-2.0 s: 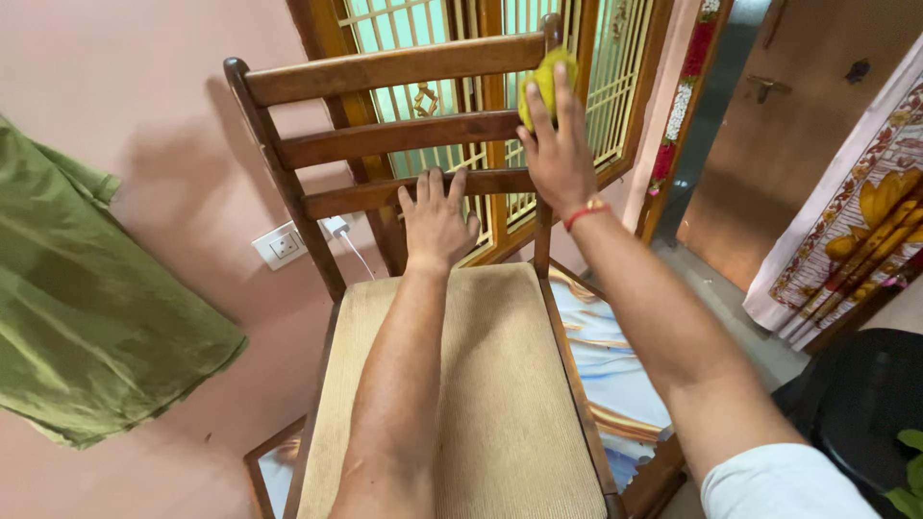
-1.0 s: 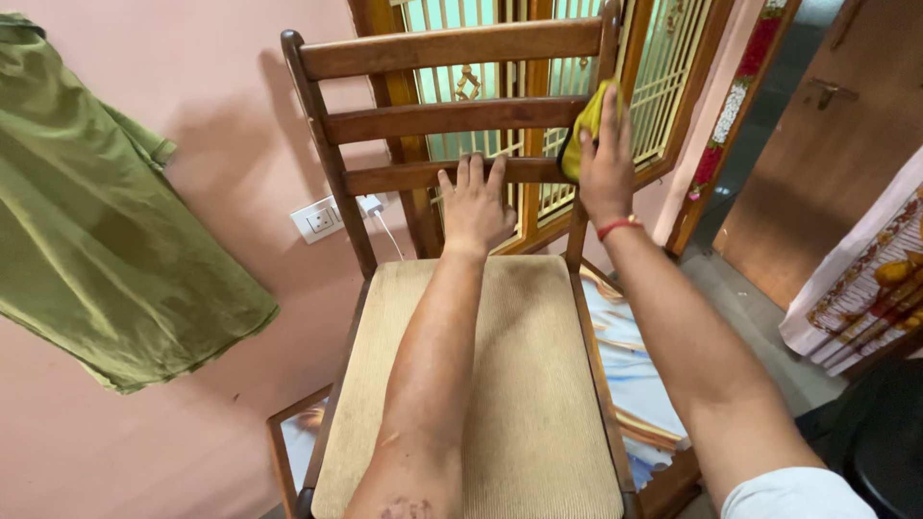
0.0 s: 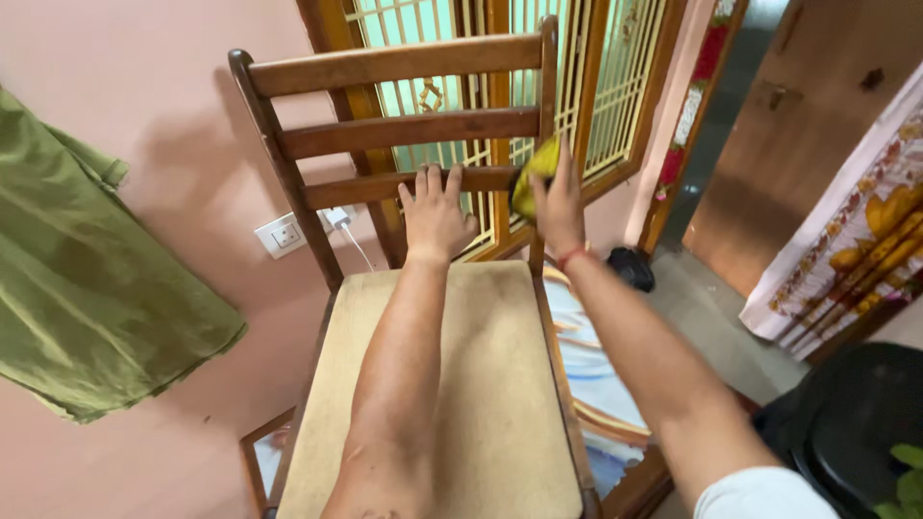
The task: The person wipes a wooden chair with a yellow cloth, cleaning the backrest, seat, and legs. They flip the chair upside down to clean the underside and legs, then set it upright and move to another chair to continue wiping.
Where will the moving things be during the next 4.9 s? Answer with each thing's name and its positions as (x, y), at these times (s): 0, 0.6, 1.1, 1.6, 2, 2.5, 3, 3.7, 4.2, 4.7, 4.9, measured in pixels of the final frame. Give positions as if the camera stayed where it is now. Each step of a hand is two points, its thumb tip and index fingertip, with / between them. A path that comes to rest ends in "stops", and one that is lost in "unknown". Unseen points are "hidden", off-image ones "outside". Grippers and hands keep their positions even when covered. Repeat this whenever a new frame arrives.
yellow cloth with dark edging: (535, 177) (538, 128) (540, 204) (545, 211) (532, 253) (514, 93) (502, 271) (524, 115) (571, 88) (535, 100) (521, 105)
wooden chair with beige seat: (440, 329) (440, 329) (440, 329) (423, 334) (413, 331) (400, 328) (392, 319) stops
left hand: (466, 216)/(455, 162) (465, 219)/(454, 163) (457, 209)/(457, 160) (454, 203)/(462, 168) (446, 211)/(461, 179) (449, 194)/(456, 179) (479, 196)/(462, 130) (469, 178)/(471, 124) (476, 187)/(472, 125) (488, 202)/(468, 129) (487, 187)/(466, 116)
right hand: (531, 176)/(567, 130) (531, 114)/(572, 69) (535, 187)/(552, 169) (539, 199)/(560, 185) (527, 242)/(555, 217) (508, 68)/(550, 13) (499, 266)/(530, 227) (508, 158)/(560, 113) (600, 78)/(627, 70) unknown

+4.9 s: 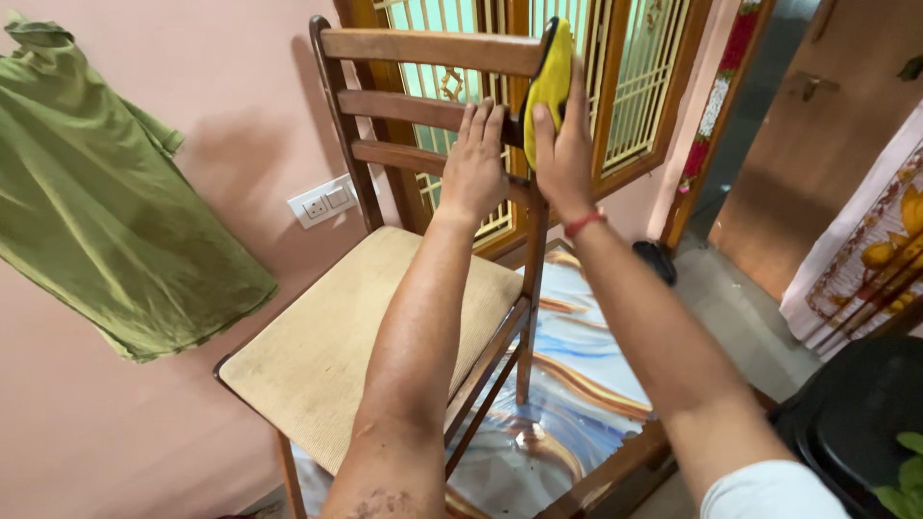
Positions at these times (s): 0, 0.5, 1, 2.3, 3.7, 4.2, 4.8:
yellow cloth with dark edging: (549, 87) (565, 89) (534, 271) (549, 158) (529, 301) (525, 312) (530, 309)
left hand: (515, 167)/(497, 98) (508, 162)/(502, 102) (501, 162)/(501, 102) (521, 181)/(510, 111) (471, 338)/(476, 298) (470, 339)/(476, 295) (473, 348)/(478, 310)
right hand: (543, 102)/(578, 57) (566, 76)/(601, 40) (523, 266)/(555, 234) (535, 167)/(582, 125) (531, 333)/(520, 294) (538, 340)/(524, 300) (542, 329)/(526, 292)

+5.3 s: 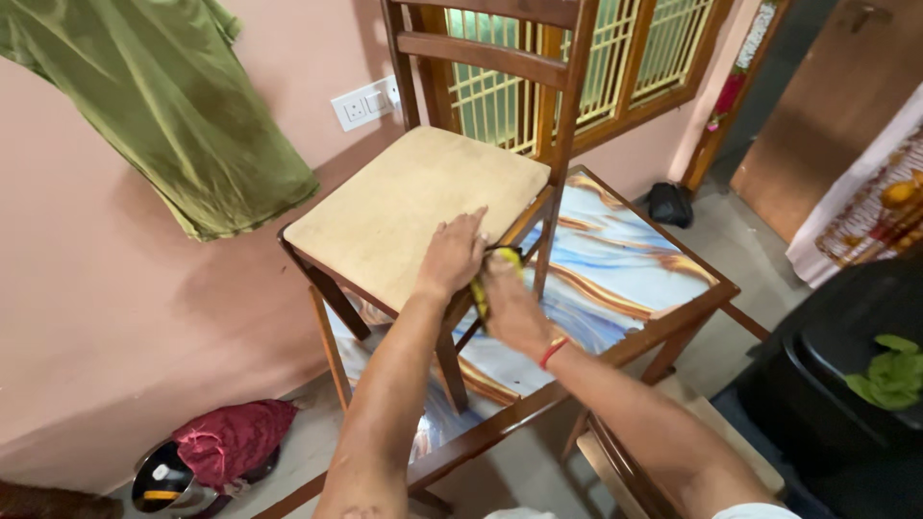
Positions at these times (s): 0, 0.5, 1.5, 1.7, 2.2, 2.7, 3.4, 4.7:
yellow cloth with dark edging: (495, 277) (533, 224) (489, 260) (534, 211) (530, 243) (534, 251) (543, 243) (479, 331)
left hand: (483, 236)/(481, 207) (471, 243)/(470, 218) (449, 237)/(450, 214) (451, 238)/(451, 214) (462, 246)/(457, 217) (461, 247)/(454, 215) (460, 249)/(454, 214) (463, 248)/(462, 218)
right hand: (488, 300)/(479, 266) (538, 251)/(521, 218) (507, 286)/(479, 257) (543, 237)/(528, 202) (526, 252)/(534, 202) (542, 231)/(530, 198) (510, 275)/(504, 262) (461, 371)/(455, 348)

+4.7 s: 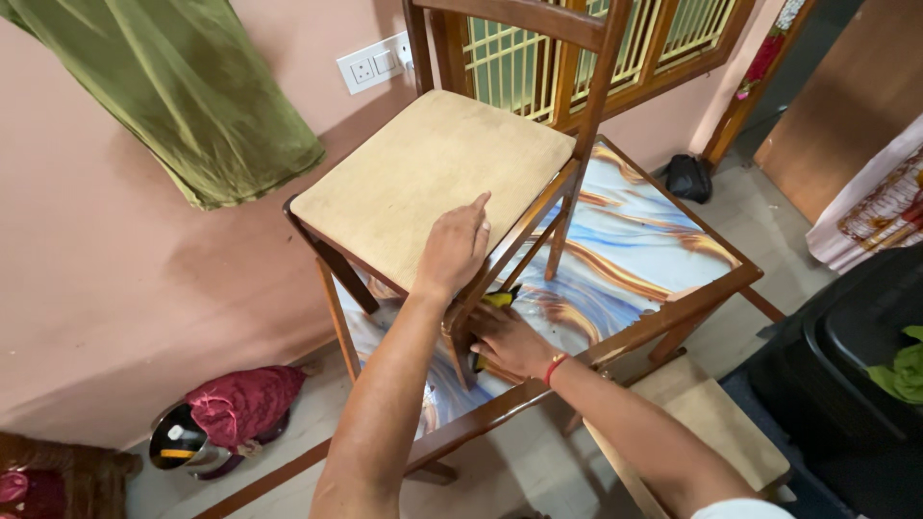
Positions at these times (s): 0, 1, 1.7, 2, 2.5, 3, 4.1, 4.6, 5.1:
yellow cloth with dark edging: (496, 308) (528, 285) (553, 260) (589, 195) (586, 230) (594, 221) (581, 197) (584, 219) (542, 225)
wooden chair with beige seat: (450, 176) (450, 176) (456, 179) (443, 194) (453, 201) (458, 181) (443, 227) (458, 240) (456, 235)
left hand: (487, 224)/(487, 193) (505, 228)/(502, 193) (498, 256)/(508, 220) (460, 284)/(478, 247) (422, 333)/(354, 306) (356, 252)/(320, 223) (360, 150)/(362, 171) (378, 169)/(380, 189) (384, 166)/(372, 156)
right hand: (476, 348)/(471, 324) (489, 318)/(482, 309) (570, 234)/(563, 221) (610, 160)/(605, 153) (598, 177)/(572, 187) (607, 196)/(587, 206) (571, 187)/(589, 211) (577, 195)/(594, 212) (533, 223)/(547, 198)

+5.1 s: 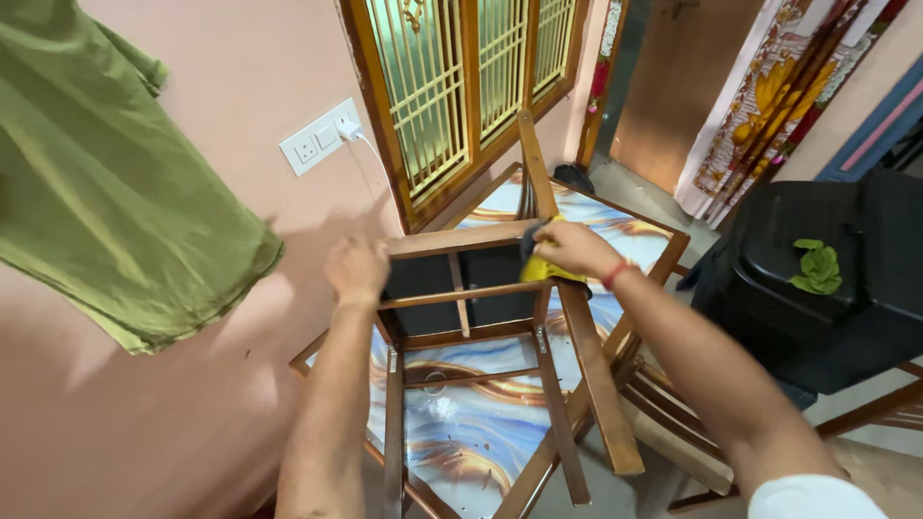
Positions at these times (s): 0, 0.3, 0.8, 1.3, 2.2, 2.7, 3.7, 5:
yellow cloth with dark edging: (545, 255) (553, 239) (539, 193) (545, 205) (522, 158) (514, 134) (543, 185) (536, 261)
left hand: (383, 243)/(364, 237) (483, 234)/(468, 211) (511, 233)/(498, 216) (498, 230)/(489, 216) (503, 220)/(490, 230) (502, 216)/(478, 193) (508, 218)/(492, 200) (478, 249)/(453, 237)
right hand: (540, 255)/(539, 231) (537, 257)/(550, 230) (527, 209)/(534, 188) (526, 233)/(523, 210) (516, 162)/(521, 145) (508, 128)/(521, 106) (532, 221)/(530, 196) (528, 228)/(537, 207)

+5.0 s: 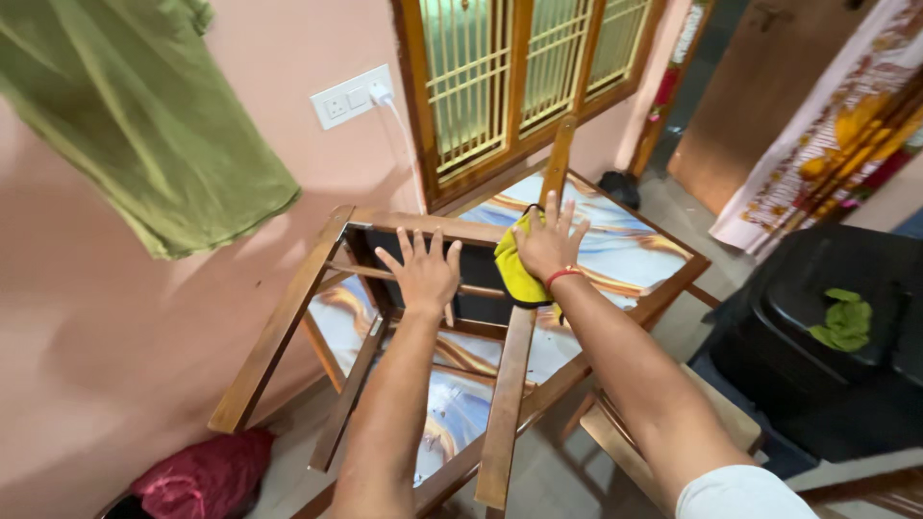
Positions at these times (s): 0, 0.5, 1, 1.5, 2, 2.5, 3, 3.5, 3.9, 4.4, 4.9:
yellow cloth with dark edging: (521, 265) (523, 280) (508, 243) (387, 234) (348, 235) (347, 238) (262, 332) (283, 339) (317, 324) (312, 322) (325, 386)
left hand: (457, 243)/(437, 226) (452, 247)/(431, 225) (324, 246)/(315, 234) (295, 245)/(284, 236) (325, 228)/(316, 197) (337, 252)/(329, 227) (268, 369)/(250, 327) (307, 312)/(283, 285) (333, 261)/(335, 245) (362, 266)/(355, 244) (388, 271)/(383, 241)
right hand: (516, 229)/(533, 209) (499, 264)/(517, 228) (414, 254)/(431, 213) (308, 238)/(325, 212) (359, 232)/(372, 207) (393, 236)/(416, 213) (385, 247)/(409, 215) (442, 283)/(472, 246) (455, 289)/(474, 260) (466, 285)/(481, 258) (453, 287)/(459, 267)

